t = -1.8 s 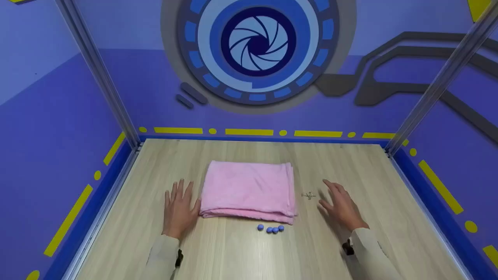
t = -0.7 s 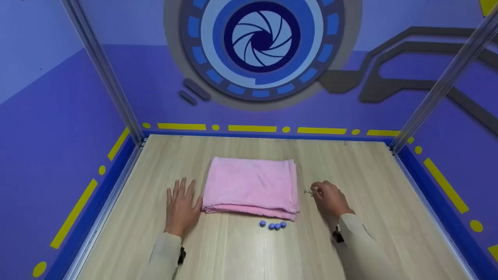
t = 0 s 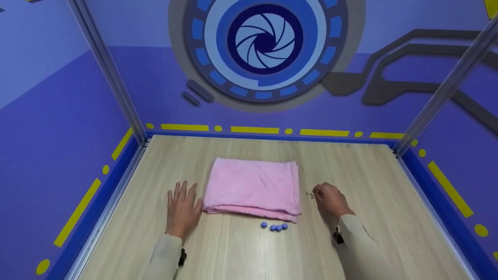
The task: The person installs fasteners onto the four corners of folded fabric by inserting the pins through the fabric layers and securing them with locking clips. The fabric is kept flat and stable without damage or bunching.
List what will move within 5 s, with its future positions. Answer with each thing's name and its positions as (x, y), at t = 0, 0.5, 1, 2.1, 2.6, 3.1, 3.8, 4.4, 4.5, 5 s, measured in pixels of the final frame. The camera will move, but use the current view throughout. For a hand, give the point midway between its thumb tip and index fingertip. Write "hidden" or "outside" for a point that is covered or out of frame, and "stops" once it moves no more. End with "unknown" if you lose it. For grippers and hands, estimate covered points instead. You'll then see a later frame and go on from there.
small fastener pin: (315, 193) (318, 193) (323, 189) (339, 195) (344, 197) (349, 200) (345, 202) (343, 201) (342, 201) (337, 199)
left hand: (202, 194) (201, 195) (202, 194) (250, 200) (282, 211) (294, 221) (298, 223) (299, 219) (299, 218) (297, 212)
right hand: (317, 196) (320, 196) (324, 193) (340, 199) (344, 201) (349, 203) (346, 205) (344, 204) (344, 204) (339, 201)

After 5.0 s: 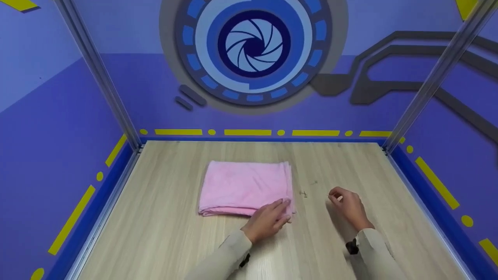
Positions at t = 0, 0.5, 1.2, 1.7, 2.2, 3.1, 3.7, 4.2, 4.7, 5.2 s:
small fastener pin: (330, 196) (324, 190) (308, 186) (301, 182) (289, 182) hidden hidden hidden hidden hidden
left hand: (291, 211) (289, 207) (281, 201) (278, 196) (275, 194) (274, 195) stops
right hand: (332, 199) (325, 193) (313, 188) (303, 184) (293, 186) (281, 184) (278, 187) (277, 189) (276, 192) (277, 195)

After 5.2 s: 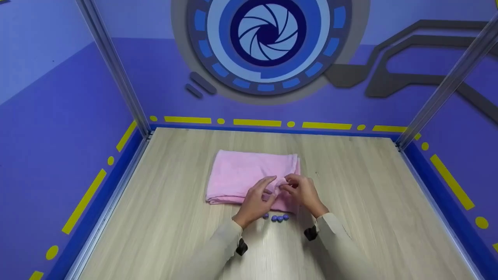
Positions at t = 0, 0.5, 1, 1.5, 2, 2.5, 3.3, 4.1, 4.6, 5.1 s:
round blue locking clip: (265, 215) (266, 215) (267, 215) (267, 214) (266, 203) (265, 191) (268, 182) (273, 184) stops
left hand: (279, 189) (274, 213) (271, 219) (271, 217) (275, 209) (270, 193) (273, 184) (277, 186) stops

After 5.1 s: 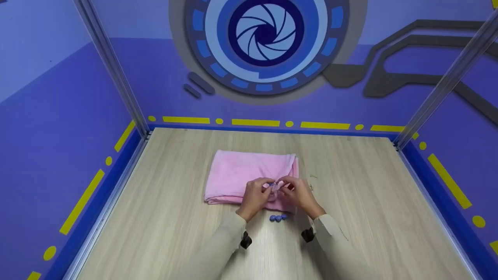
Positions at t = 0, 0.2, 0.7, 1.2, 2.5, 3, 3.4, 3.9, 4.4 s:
left hand: (276, 187) (276, 187) (276, 186) (274, 185) (276, 186) (277, 187) (277, 188) (281, 197) (281, 195)

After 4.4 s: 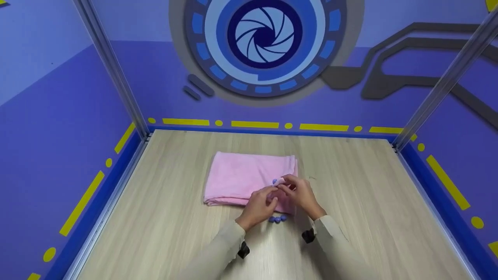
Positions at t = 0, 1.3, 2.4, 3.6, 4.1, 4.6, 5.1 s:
left hand: (281, 196) (263, 167) (246, 168) (242, 182) (239, 190) (239, 195) (237, 195)
right hand: (281, 186) (288, 185) (295, 191) (311, 188) (314, 183) stops

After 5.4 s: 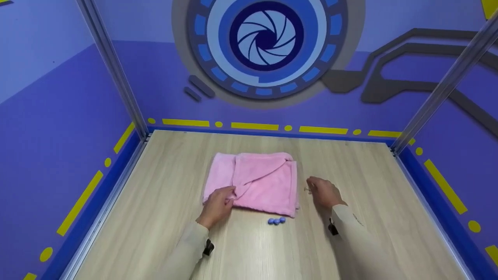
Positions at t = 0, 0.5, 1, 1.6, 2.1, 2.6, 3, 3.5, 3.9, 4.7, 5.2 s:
small fastener pin: (309, 185) (310, 182) (316, 181) (320, 182) (324, 182) (325, 184) (326, 186) (324, 187) (323, 186) (300, 189) (288, 194)
left hand: (236, 196) (236, 195) (236, 195) (241, 192) (261, 195) (286, 214) (292, 217) (293, 216) (291, 208) (283, 194) (281, 191)
right hand: (311, 186) (315, 185) (319, 182) (322, 186) (325, 186) (326, 187) (327, 189) (326, 191) (325, 189) (303, 191) (291, 196)

